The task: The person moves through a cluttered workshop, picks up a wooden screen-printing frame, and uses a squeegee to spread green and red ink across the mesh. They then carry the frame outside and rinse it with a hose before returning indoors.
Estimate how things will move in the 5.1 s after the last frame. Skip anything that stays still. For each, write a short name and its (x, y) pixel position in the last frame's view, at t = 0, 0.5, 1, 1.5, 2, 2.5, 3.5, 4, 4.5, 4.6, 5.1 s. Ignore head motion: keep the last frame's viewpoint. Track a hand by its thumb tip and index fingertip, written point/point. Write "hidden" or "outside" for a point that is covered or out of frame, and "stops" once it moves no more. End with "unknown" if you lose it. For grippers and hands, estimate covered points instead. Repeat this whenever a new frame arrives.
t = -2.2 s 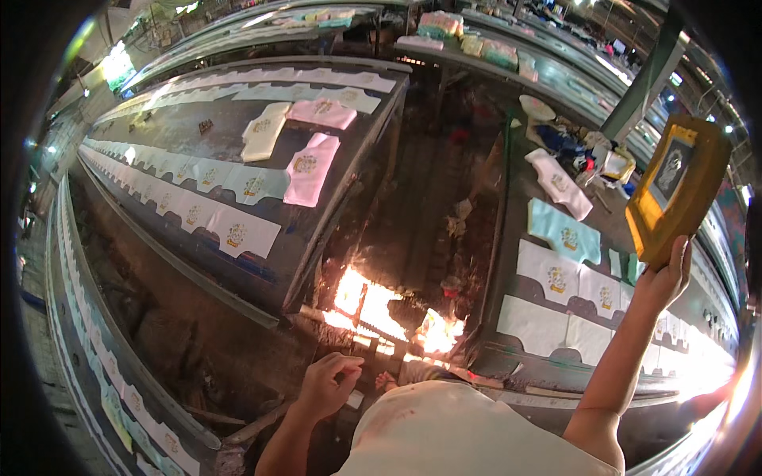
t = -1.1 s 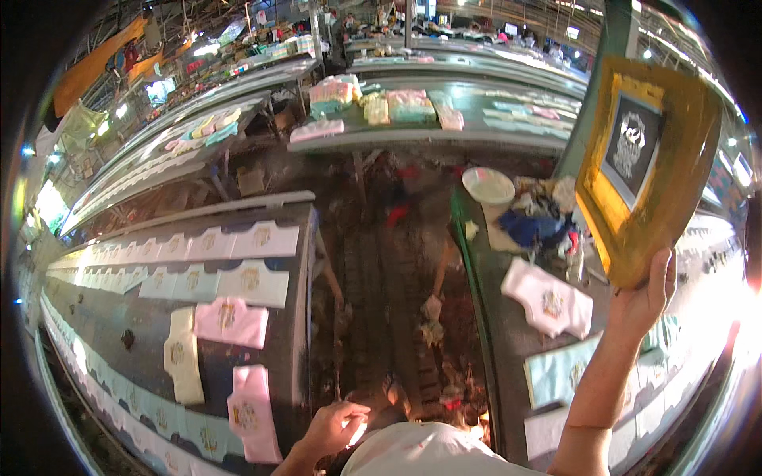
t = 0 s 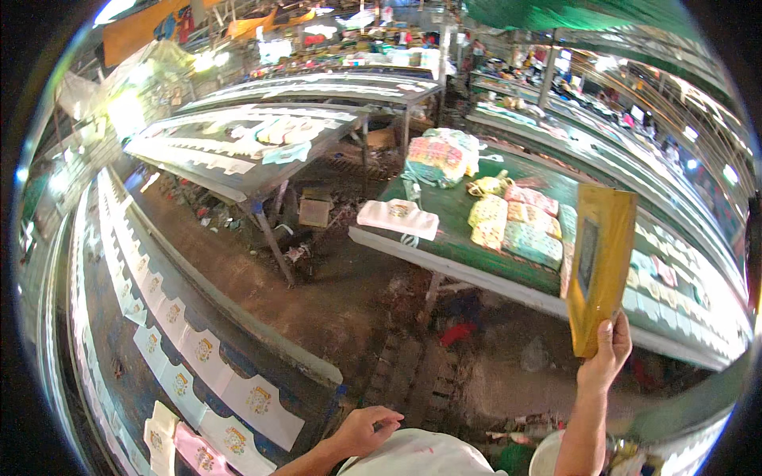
wooden screen frame with yellow taped back: (599, 264) (394, 209) (310, 230) (298, 182) (318, 181) (353, 164) (408, 106) (427, 112) (443, 98) (444, 96) (447, 94)
left hand: (395, 426)/(400, 416) (375, 340)/(376, 333) (328, 311)/(323, 310) (310, 264)/(306, 263) (269, 218)/(271, 214) (316, 179)/(318, 178) (374, 120)/(376, 120) (400, 110)/(402, 110) (419, 104)/(420, 104) (421, 104)/(422, 104) (426, 96)/(427, 96)
right hand: (610, 324)/(606, 308) (425, 227)/(427, 228) (341, 231)/(336, 230) (321, 188)/(318, 188) (324, 189)/(326, 188) (354, 171)/(357, 174) (408, 108)/(412, 112) (428, 113)/(430, 117) (443, 100)/(445, 103) (444, 97)/(447, 101) (452, 93)/(452, 96)

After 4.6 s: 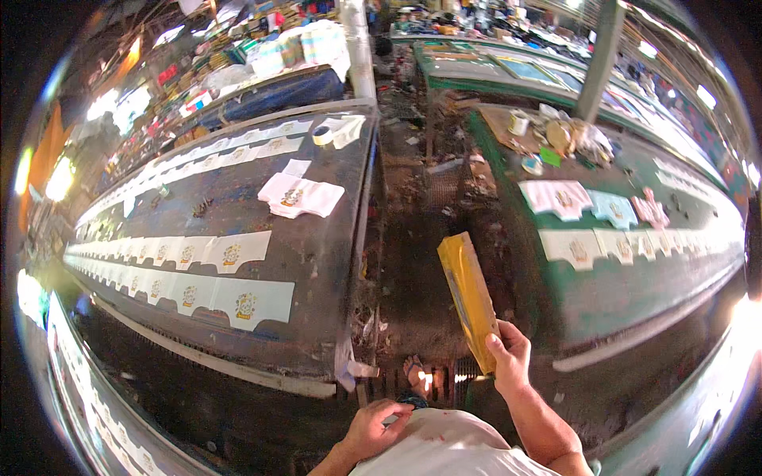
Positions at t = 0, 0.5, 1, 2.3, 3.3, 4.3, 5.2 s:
wooden screen frame with yellow taped back: (469, 301) (444, 207) (462, 116) (398, 66) (371, 71) (289, 84) (222, 108)
left hand: (406, 420)/(408, 409) (392, 308)/(393, 300) (431, 195)/(430, 189) (403, 94)/(403, 91) (346, 149)/(345, 152) (323, 142)/(322, 148) (227, 107)/(227, 111)
right hand: (488, 336)/(487, 324) (470, 216)/(465, 218) (483, 126)/(476, 128) (413, 64)/(410, 70) (386, 68)/(381, 68) (299, 80)/(296, 83) (235, 105)/(232, 104)

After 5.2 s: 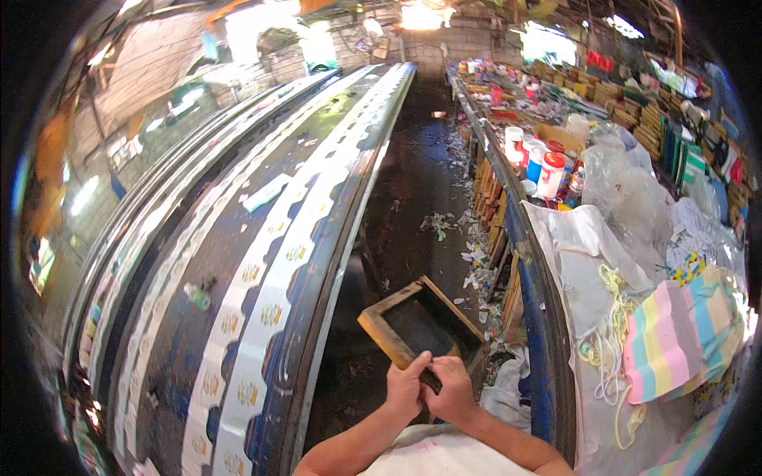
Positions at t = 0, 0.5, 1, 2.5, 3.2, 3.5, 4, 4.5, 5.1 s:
wooden screen frame with yellow taped back: (421, 331) (385, 221) (400, 137) (419, 84) (421, 76) (425, 71) (432, 68) (437, 68) (446, 64)
left hand: (424, 350)/(420, 349) (367, 257)/(369, 250) (388, 162)/(386, 162) (407, 97)/(407, 99) (415, 86)/(410, 89) (419, 78)/(416, 80) (424, 75)/(419, 77) (428, 72)/(425, 73) (438, 68)/(438, 70)
right hand: (425, 383)/(430, 367) (444, 245)/(444, 229) (471, 172)/(471, 164) (437, 91)/(438, 94) (436, 80)/(432, 84) (442, 77)/(438, 80) (445, 74)/(442, 76) (471, 84)/(476, 86) (470, 80)/(474, 82)

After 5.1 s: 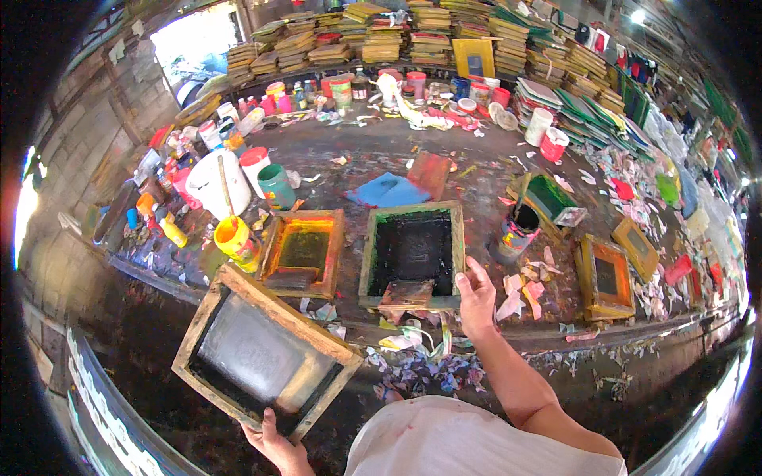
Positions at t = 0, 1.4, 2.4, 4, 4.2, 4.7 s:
wooden screen frame with yellow taped back: (264, 353) (417, 306) stops
green-edged screen frame with black ink: (413, 255) (538, 317) stops
ink-stained wooden squeegee: (406, 296) (406, 296) (554, 305) (550, 326) (535, 325) (513, 325)
left hand: (266, 410)/(244, 398) (383, 328)/(363, 310) (484, 395)/(468, 355) (504, 364)/(493, 326) (507, 365)/(492, 325) (508, 362)/(489, 320)
right hand: (455, 274)/(465, 260) (580, 347)/(581, 338) (574, 308)/(572, 292) (561, 329)/(565, 308) (551, 325)/(551, 304) (532, 318)/(525, 305)

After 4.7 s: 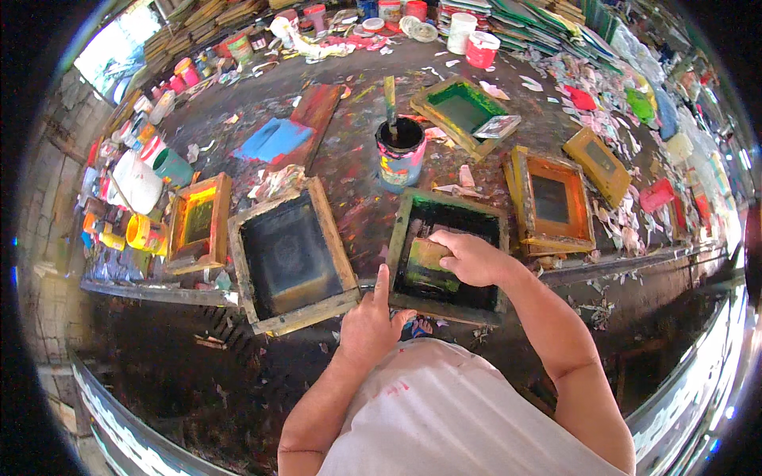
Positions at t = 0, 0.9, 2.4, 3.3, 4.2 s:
ink-stained wooden squeegee: (432, 263) (412, 212) (293, 286) (452, 204) (425, 249)
left hand: (411, 315)/(378, 265) (362, 334)/(345, 307) (284, 322)/(264, 299) (370, 342)/(353, 299) (407, 312)/(382, 279)
right hand: (438, 258)/(430, 242) (433, 211)/(418, 188) (313, 285)/(287, 276) (464, 213)/(455, 193) (427, 250)/(423, 233)

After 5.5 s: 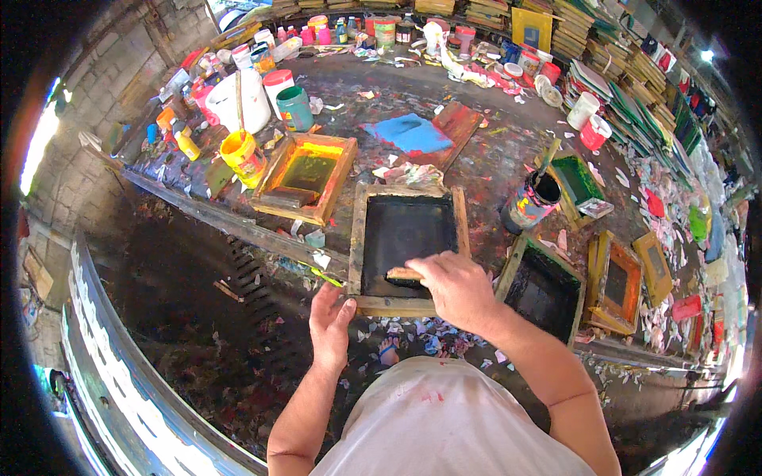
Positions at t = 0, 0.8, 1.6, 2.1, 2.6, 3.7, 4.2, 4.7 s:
wooden screen frame with yellow taped back: (408, 246) (398, 217) (476, 127) (483, 141) stops
green-edged screen frame with black ink: (541, 292) (541, 292) (541, 292) (541, 292) (537, 299) (367, 163) (319, 151) (314, 154)
ink-stained wooden squeegee: (406, 277) (396, 271) (490, 148) (498, 162) stops
left hand: (350, 302)/(331, 284) (332, 270)/(332, 261) (448, 140)/(447, 143) (454, 160)/(449, 157) (465, 265)/(468, 250) (256, 191)/(254, 192) (256, 197)/(252, 188) (296, 121)/(268, 103)
right hand: (425, 282)/(415, 267) (511, 328)/(516, 318) (571, 424)/(576, 420) (559, 384)/(564, 375) (560, 359)/(558, 341) (435, 234)/(439, 210) (374, 183)/(380, 168) (371, 190)/(374, 183)

